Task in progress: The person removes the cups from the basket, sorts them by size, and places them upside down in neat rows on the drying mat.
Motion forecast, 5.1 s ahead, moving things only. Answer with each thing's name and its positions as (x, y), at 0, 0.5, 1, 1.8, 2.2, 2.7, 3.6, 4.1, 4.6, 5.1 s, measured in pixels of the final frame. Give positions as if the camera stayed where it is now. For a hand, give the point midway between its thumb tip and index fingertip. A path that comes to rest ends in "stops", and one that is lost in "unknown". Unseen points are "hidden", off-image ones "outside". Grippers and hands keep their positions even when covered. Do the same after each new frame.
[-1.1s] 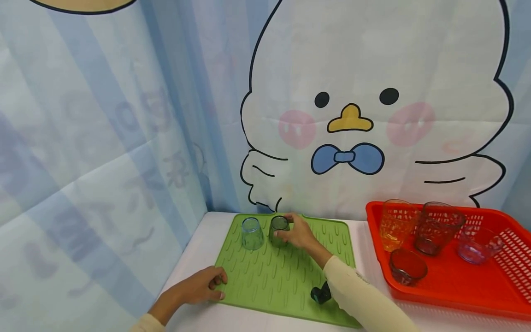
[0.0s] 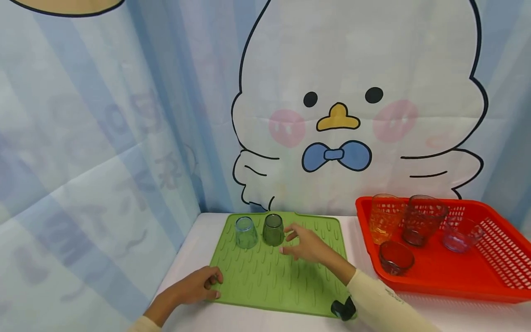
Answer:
wider smoky gray glass: (396, 259) (396, 259) (396, 259) (396, 259) (396, 259) (397, 258) (404, 255) (406, 247) (398, 240) (385, 244)
left hand: (223, 288) (224, 289) (224, 289) (225, 290) (225, 290) (225, 290) (224, 290) (225, 290) (227, 290) (233, 284)
right hand: (282, 238) (317, 255) (384, 243) (402, 243) (399, 253) (396, 255) (402, 249) (406, 241) (400, 234) (386, 239)

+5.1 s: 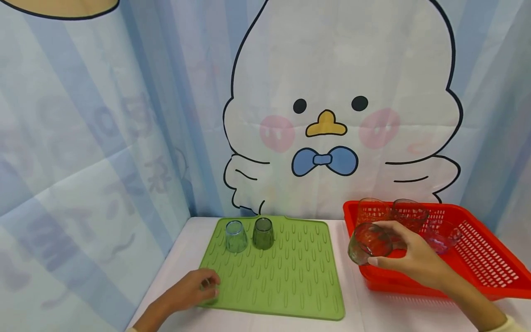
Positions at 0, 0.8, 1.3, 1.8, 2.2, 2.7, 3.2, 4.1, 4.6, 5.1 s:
wider smoky gray glass: (369, 244) (337, 268) (319, 279) (305, 291) (300, 296) (298, 297) (298, 297) (301, 286) (298, 286) (296, 287)
left hand: (223, 287) (255, 282) (273, 282) (290, 285) (295, 290) (295, 292) (295, 293) (297, 283) stops
right hand: (370, 240) (336, 263) (318, 275) (306, 287) (302, 292) (300, 294) (300, 294) (292, 295) (290, 296) (294, 294)

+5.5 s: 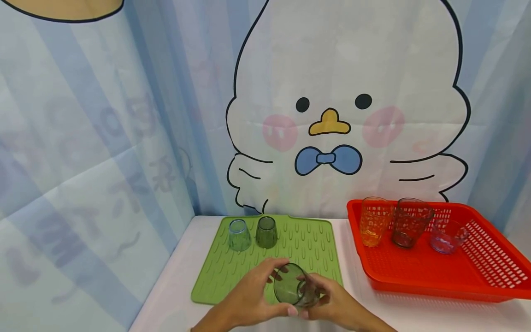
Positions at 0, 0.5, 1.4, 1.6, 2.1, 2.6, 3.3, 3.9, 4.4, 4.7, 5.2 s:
wider smoky gray glass: (296, 286) (298, 287) (301, 288) (300, 289) (301, 288) (304, 286) (303, 279) (298, 263) (292, 250) (292, 244) (291, 237)
left hand: (294, 281) (291, 282) (288, 289) (287, 290) (275, 294) (248, 290) (228, 283) stops
right hand: (300, 291) (304, 287) (309, 285) (310, 285) (310, 282) (313, 279) (310, 269) (300, 252) (292, 239) (291, 234) (290, 227)

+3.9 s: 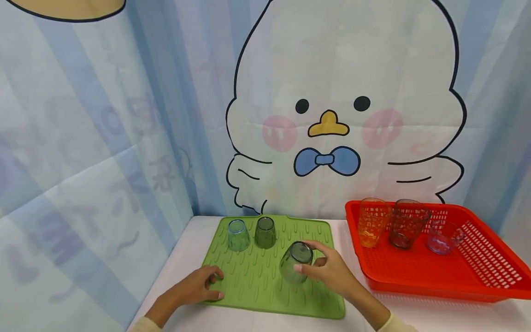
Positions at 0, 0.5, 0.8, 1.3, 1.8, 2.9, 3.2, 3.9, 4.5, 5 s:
wider smoky gray glass: (296, 263) (291, 250) (291, 244) (290, 238) stops
right hand: (299, 252) (291, 239) (290, 234) (289, 228) (291, 227) (291, 225) (293, 226) (299, 235) (344, 254) (419, 215)

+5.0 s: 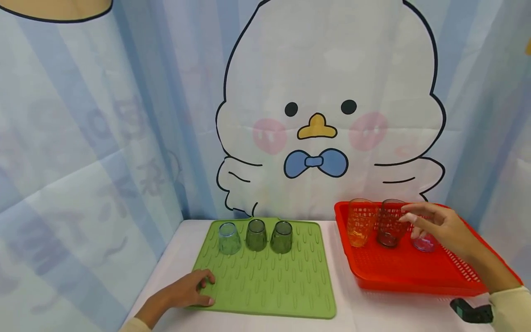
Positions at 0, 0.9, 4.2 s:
right hand: (404, 214) (422, 216) (430, 233)

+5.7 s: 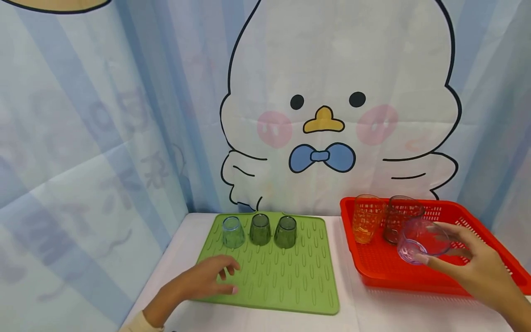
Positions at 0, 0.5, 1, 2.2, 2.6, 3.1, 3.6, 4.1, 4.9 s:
clear bluish-purple cup: (422, 242) (368, 269) (338, 283) (301, 300) (298, 305) (293, 302) (292, 287) stops
left hand: (241, 277) (252, 281) (265, 287) (297, 297) (297, 303) (291, 299) (290, 284) stops
right hand: (425, 240) (369, 265) (339, 280) (304, 296) (300, 302) (299, 296) (298, 292) (288, 292) (298, 290)

